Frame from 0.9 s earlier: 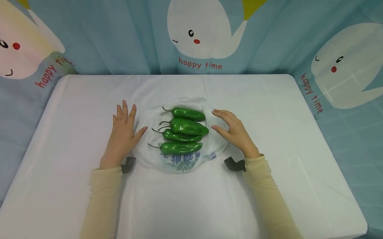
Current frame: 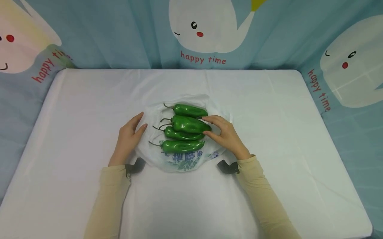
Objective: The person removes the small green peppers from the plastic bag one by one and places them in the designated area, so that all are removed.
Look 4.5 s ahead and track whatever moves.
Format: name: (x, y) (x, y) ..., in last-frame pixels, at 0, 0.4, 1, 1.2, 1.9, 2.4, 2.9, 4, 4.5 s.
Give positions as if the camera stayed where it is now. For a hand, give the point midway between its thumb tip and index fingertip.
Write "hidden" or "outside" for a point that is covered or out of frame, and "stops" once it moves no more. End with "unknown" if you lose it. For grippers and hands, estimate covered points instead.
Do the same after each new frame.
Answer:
green pepper: (190, 125) (190, 125) (187, 120) (186, 117) (187, 117) (192, 114) (210, 95) (237, 96) (237, 98)
left hand: (139, 118) (137, 119) (135, 112) (134, 110) (131, 110) stops
right hand: (200, 127) (197, 128) (194, 124) (194, 120) (194, 122) (198, 117) (215, 106) (239, 102) (239, 104)

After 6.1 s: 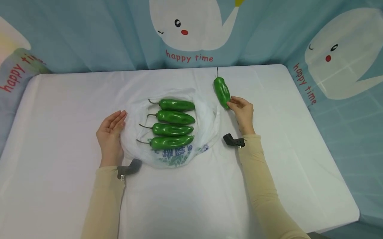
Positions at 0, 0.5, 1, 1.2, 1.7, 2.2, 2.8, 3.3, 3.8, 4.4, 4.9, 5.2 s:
right hand: (226, 99) (227, 99) (231, 96) (227, 94) (195, 113) (177, 137) (173, 143) (173, 144) (173, 144) (173, 145) (173, 144) (173, 141)

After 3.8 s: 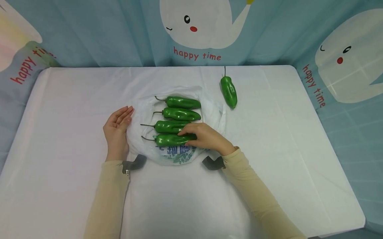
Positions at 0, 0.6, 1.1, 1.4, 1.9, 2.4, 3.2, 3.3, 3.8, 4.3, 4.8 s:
green pepper: (175, 140) (175, 140) (175, 139) (175, 135) (180, 126) (195, 111) (211, 99) (212, 99) (220, 95) (235, 90) (244, 89)
right hand: (178, 142) (178, 143) (178, 142) (179, 139) (186, 130) (199, 116) (217, 104) (218, 103) (226, 100) (239, 95) (247, 93)

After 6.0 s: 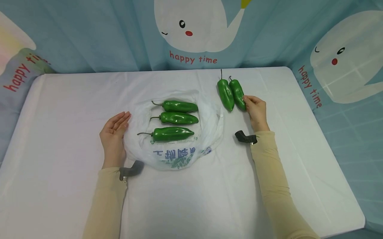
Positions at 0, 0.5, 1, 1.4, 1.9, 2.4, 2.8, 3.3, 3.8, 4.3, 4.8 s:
green pepper: (238, 94) (238, 95) (236, 93) (234, 93) (231, 93) stops
right hand: (240, 96) (241, 98) (238, 97) (236, 96) (233, 96) (235, 96) (237, 95) (231, 94) (217, 100) (201, 109) (193, 114)

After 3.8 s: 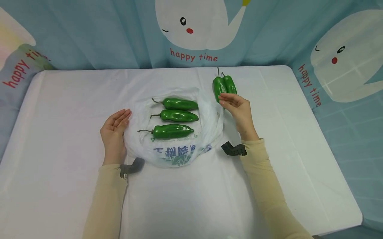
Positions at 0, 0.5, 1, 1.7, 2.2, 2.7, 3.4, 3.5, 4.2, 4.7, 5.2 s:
right hand: (217, 98) (202, 107) (194, 112) (183, 122) (177, 128) (178, 127) (175, 131) (175, 132) stops

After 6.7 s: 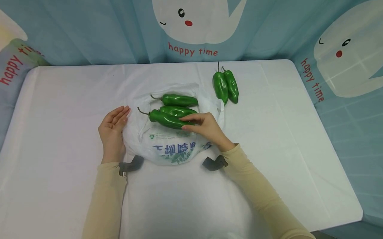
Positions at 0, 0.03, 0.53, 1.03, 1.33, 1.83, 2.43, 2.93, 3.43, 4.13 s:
green pepper: (170, 120) (170, 120) (176, 112) (179, 108) (181, 107) (187, 103) (195, 97) (201, 94) (207, 92) (218, 87)
right hand: (178, 124) (178, 124) (184, 118) (187, 114) (189, 112) (195, 109) (203, 104) (209, 101) (214, 100) (225, 94)

